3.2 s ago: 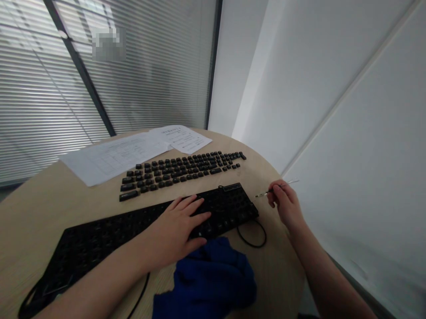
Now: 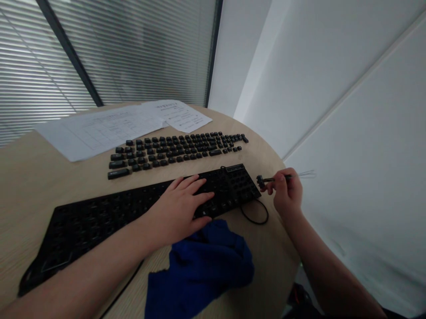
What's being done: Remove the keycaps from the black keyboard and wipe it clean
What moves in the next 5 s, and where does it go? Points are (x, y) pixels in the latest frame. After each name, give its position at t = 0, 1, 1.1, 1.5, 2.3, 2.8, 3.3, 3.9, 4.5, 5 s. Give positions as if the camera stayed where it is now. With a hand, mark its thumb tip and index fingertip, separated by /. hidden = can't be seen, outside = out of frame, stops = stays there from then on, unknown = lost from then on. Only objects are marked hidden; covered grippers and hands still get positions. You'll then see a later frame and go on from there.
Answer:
wire keycap puller with black handle: hidden (236, 189) (245, 184) (218, 201) hidden hidden hidden hidden (250, 158) (257, 155)
left hand: (207, 218)/(213, 195) (197, 190)/(191, 199) (198, 190)/(193, 200) (207, 201)/(203, 207) (192, 195)/(193, 193) (195, 198)/(201, 184) (194, 191)/(199, 183) (68, 145)/(83, 148) (117, 200)/(119, 204) (138, 191)/(137, 196)

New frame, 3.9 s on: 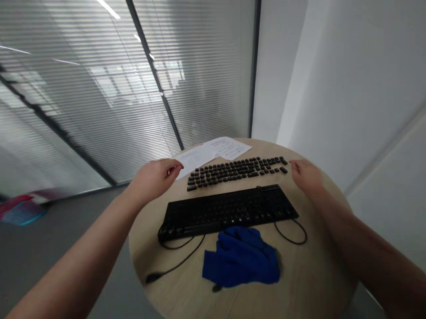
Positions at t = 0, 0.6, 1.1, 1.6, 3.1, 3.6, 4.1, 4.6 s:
wire keycap puller with black handle: hidden (290, 176) (297, 173) (265, 175) (198, 227) (196, 232) stops
left hand: (182, 171)/(184, 172) (193, 201)/(193, 204) (203, 197)/(202, 200) (205, 209)/(202, 208) (199, 217)/(202, 212) stops
right hand: (293, 164)/(289, 163) (281, 174)/(279, 176) (290, 171)/(286, 173) (262, 178)/(252, 179) (189, 239)/(194, 240) (187, 245)/(191, 244) stops

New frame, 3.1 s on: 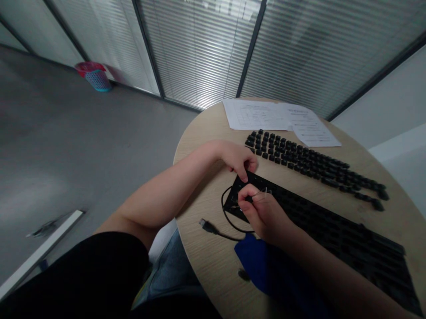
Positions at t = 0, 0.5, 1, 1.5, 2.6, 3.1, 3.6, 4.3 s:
wire keycap puller with black handle: (250, 198) (245, 200) (240, 196) (241, 197) (275, 189) (312, 159) (321, 156) (321, 157)
left hand: (246, 183)/(249, 178) (246, 183)/(249, 177) (244, 181)/(249, 176) (244, 182)/(248, 176) (258, 164)/(258, 162) (286, 163)/(287, 157) (291, 174)/(295, 166) (290, 169)/(289, 165)
right hand: (236, 202)/(240, 207) (231, 206)/(234, 208) (227, 201)/(230, 202) (227, 203)/(231, 204) (264, 186)/(263, 189) (317, 138)/(312, 152) (325, 137)/(316, 153) (311, 146)/(313, 156)

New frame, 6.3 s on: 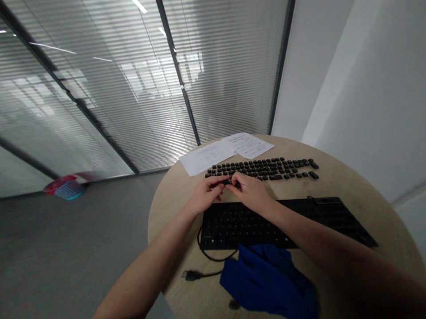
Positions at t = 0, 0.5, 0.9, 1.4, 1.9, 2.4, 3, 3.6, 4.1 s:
wire keycap puller with black handle: (235, 183) (240, 185) (240, 187) (237, 191) stops
small black keycap: (224, 183) (208, 185) (207, 193) stops
left hand: (224, 186)/(230, 180) (212, 187)/(212, 185) (205, 197)/(209, 193) (204, 197)/(207, 195) (206, 195)/(210, 192) (208, 195)/(212, 191) (209, 195)/(213, 190) (204, 196)/(208, 193) (204, 196)/(207, 192)

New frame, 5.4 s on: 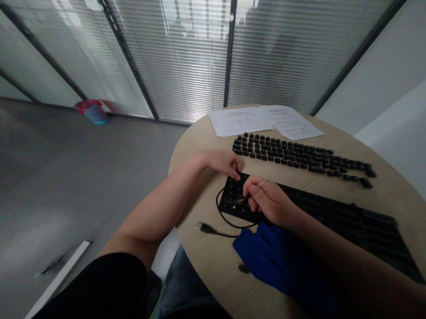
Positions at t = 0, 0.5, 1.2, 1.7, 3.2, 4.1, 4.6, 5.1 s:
wire keycap puller with black handle: (251, 193) (250, 197) (245, 203) (243, 206) (271, 170) (269, 172) (269, 173) (267, 176)
small black keycap: (234, 207) (234, 207) hidden hidden (251, 172) (244, 156) (244, 157) (242, 159)
left hand: (238, 180)/(238, 176) (240, 176)/(236, 177) (240, 176)/(237, 176) (240, 177)/(235, 176) (247, 170)/(252, 168) (242, 159)/(242, 157) (240, 159)/(243, 159) (238, 161)/(240, 159)
right hand: (244, 187)/(246, 199) (241, 193)/(243, 204) (232, 209)/(239, 211) (227, 212)/(237, 213) (276, 157)/(268, 169) (269, 159)/(263, 174) (270, 161)/(262, 175) (265, 164)/(258, 179)

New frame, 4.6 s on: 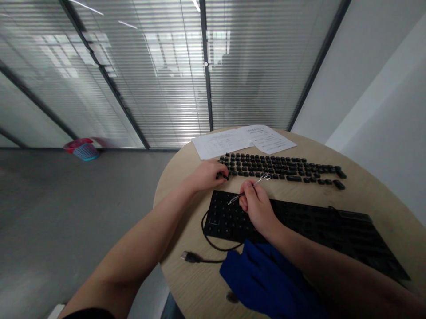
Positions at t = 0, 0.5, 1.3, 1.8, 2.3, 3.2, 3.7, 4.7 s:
wire keycap puller with black handle: (246, 191) (245, 194) (245, 194) (245, 201) (244, 215) (244, 226) (246, 228) (271, 190)
small black keycap: (228, 234) (228, 234) (228, 234) (228, 234) hidden hidden hidden (250, 198)
left hand: (224, 180)/(227, 179) (223, 182)/(225, 179) (221, 173)/(221, 172) (243, 191)/(240, 194) (254, 200)/(249, 200) (254, 199)/(246, 200) (254, 199)/(247, 199) (250, 202)/(255, 200)
right hand: (244, 180)/(242, 193) (240, 183)/(239, 197) (242, 184)/(241, 197) (234, 197)/(239, 210) (233, 216)/(239, 224) (229, 230)/(236, 234) (230, 232)/(237, 235) (267, 180)/(266, 192)

